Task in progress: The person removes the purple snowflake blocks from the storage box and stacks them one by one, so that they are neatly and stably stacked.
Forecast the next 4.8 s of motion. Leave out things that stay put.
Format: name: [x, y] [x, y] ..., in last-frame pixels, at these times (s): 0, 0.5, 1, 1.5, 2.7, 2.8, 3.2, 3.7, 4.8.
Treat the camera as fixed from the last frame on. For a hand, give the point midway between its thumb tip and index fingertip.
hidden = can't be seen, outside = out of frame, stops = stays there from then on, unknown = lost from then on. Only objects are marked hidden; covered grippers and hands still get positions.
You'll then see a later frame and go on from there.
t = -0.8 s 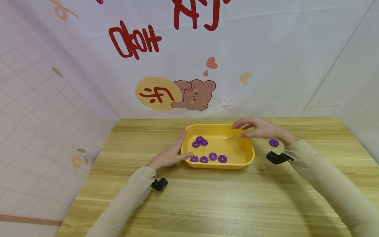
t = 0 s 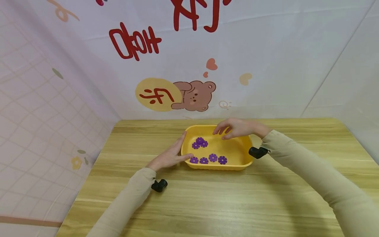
purple snowflake block: [213, 158] [213, 158] [213, 158] [213, 158] [209, 155] [209, 155] [210, 155] [210, 152] [210, 140]
right hand: [218, 138] [212, 143] [211, 152] [212, 158] [210, 154] [209, 155] [209, 157] [210, 154] [210, 142]

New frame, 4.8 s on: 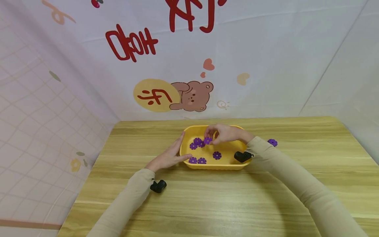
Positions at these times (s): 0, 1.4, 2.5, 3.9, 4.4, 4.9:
purple snowflake block: [208, 140] [241, 132] [263, 135] [272, 141] stops
right hand: [209, 142] [242, 134] [265, 137] [274, 142] stops

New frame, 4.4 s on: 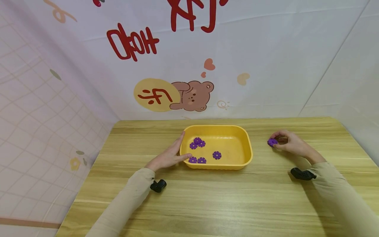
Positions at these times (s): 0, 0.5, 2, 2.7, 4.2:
right hand: [274, 143] [274, 142] [236, 133] [220, 141] [213, 149]

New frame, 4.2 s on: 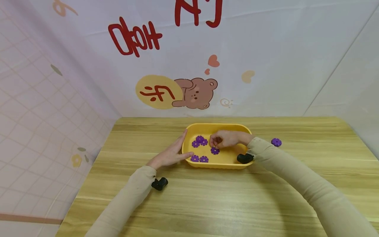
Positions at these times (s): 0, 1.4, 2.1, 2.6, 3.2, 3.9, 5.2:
purple snowflake block: [215, 150] [214, 150] [215, 146] [221, 139] [229, 136] [243, 136] [273, 136]
right hand: [216, 148] [215, 152] [216, 148] [222, 141] [230, 137] [244, 136] [275, 136]

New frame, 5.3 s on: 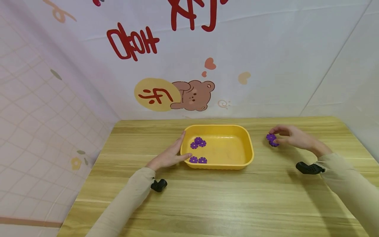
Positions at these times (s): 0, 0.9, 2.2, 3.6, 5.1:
right hand: [273, 137] [277, 141] [278, 140] [232, 128] [199, 139]

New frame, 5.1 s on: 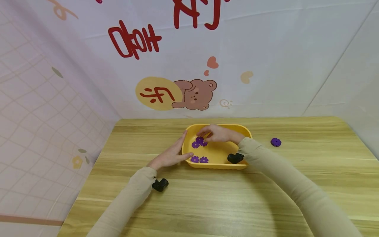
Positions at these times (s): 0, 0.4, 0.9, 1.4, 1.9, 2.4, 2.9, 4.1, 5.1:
purple snowflake block: [200, 140] [200, 140] [202, 143] [203, 144] [203, 145] [203, 145] [203, 140] [223, 128] [246, 128]
right hand: [201, 139] [201, 140] [202, 143] [203, 146] [203, 147] [203, 147] [204, 142] [224, 130] [247, 128]

